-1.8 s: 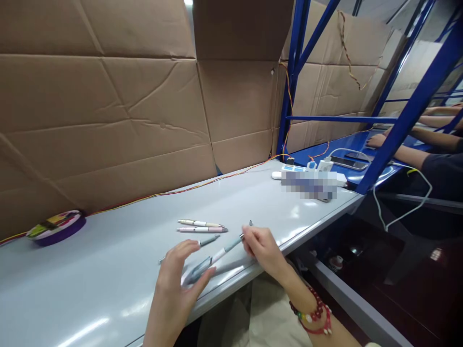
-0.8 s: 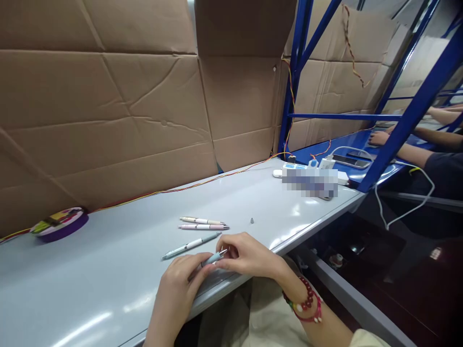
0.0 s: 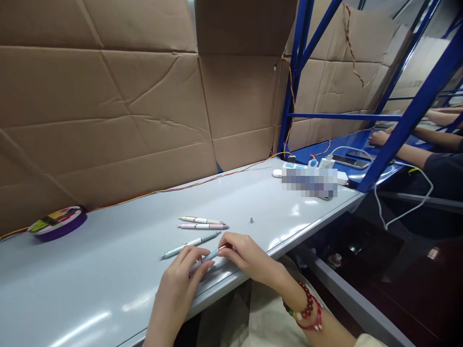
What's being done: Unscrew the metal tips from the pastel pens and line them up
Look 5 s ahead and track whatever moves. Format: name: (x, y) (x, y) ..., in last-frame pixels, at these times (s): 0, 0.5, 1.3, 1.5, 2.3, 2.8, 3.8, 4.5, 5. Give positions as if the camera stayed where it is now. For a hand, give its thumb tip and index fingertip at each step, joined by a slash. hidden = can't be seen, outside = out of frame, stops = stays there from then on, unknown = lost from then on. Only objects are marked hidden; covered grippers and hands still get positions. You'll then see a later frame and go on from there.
gray-blue pen: (205, 259) (208, 258) (208, 257) (206, 255) (194, 261) (202, 257) (200, 258) (186, 250) (186, 250)
pink pen: (203, 227) (203, 227) (203, 227) (203, 227) (203, 227) (203, 227) (202, 226) (213, 233) (206, 260)
metal pen tip: (227, 227) (227, 227) (227, 227) (227, 227) (227, 227) (227, 227) (226, 226) (242, 214) (250, 221)
left hand: (209, 260)/(210, 262) (208, 259)/(211, 262) (209, 257)/(211, 261) (207, 259)/(211, 253) (197, 257)/(212, 246) (207, 258)/(210, 253) (204, 256)/(210, 250) (200, 256)/(209, 252) (213, 265)/(213, 255)
right hand: (220, 249)/(222, 257) (218, 247)/(228, 261) (222, 255)/(220, 253) (221, 251)/(221, 250) (230, 233)/(225, 232) (241, 227)/(232, 225) (229, 227)/(225, 225) (243, 207)/(246, 224) (221, 237)/(231, 255)

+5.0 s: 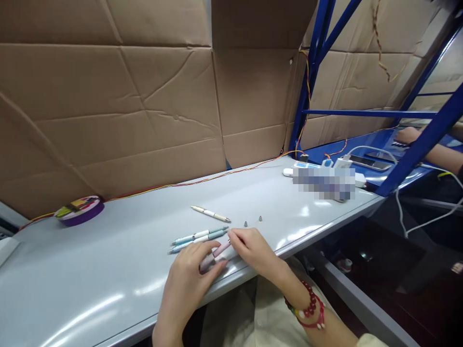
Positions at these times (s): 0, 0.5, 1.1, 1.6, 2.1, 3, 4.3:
pink pen: (215, 254) (216, 256) (214, 249) (212, 251) (214, 249) (204, 252) (199, 261)
left hand: (221, 259)/(222, 249) (221, 255)/(224, 256) (213, 249)/(216, 253) (218, 251)/(213, 257) (215, 249)/(214, 257) (220, 251)/(220, 249) (222, 254)/(209, 270)
right hand: (230, 232)/(239, 251) (228, 234)/(234, 249) (230, 243)/(228, 244) (226, 242)/(229, 247) (227, 239)/(231, 249) (227, 249)/(222, 248) (258, 229)/(251, 227)

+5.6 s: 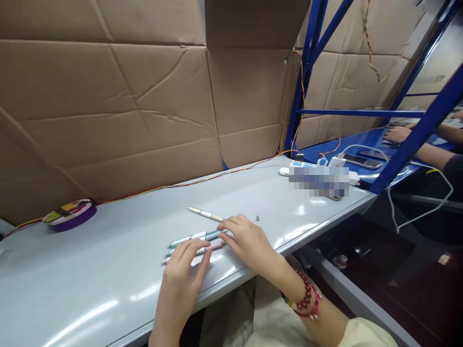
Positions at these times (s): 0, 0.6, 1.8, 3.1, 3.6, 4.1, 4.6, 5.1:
pink pen: (197, 252) (189, 240) stops
cream pen: (207, 214) (209, 211) (208, 255) (211, 252) (209, 252) (200, 260) (193, 265) (192, 262)
metal pen tip: hidden (229, 208) (252, 226) stops
left hand: (209, 253)/(211, 248) (214, 257)/(221, 251) (213, 254)/(216, 254) (214, 253)/(215, 258) (214, 252)/(216, 249) (221, 259)/(217, 263) (216, 260)/(212, 272) (214, 252)/(213, 247)
right hand: (220, 233)/(217, 231) (228, 208)/(229, 212) (223, 248)/(236, 258) (231, 243)/(231, 248) (232, 236)/(230, 239) (225, 254)/(222, 255) (237, 232)/(234, 231) (267, 227)/(258, 227)

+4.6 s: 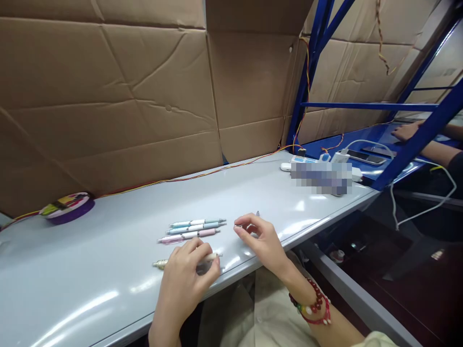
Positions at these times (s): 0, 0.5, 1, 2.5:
cream pen: (192, 260) (191, 257) (188, 251) (194, 242)
left hand: (215, 256)/(211, 267) (213, 248)/(213, 242) (205, 246)/(212, 236) (195, 239)/(189, 227)
right hand: (237, 228)/(234, 227) (267, 223)/(258, 222) (266, 224)/(258, 219) (221, 234)/(204, 220)

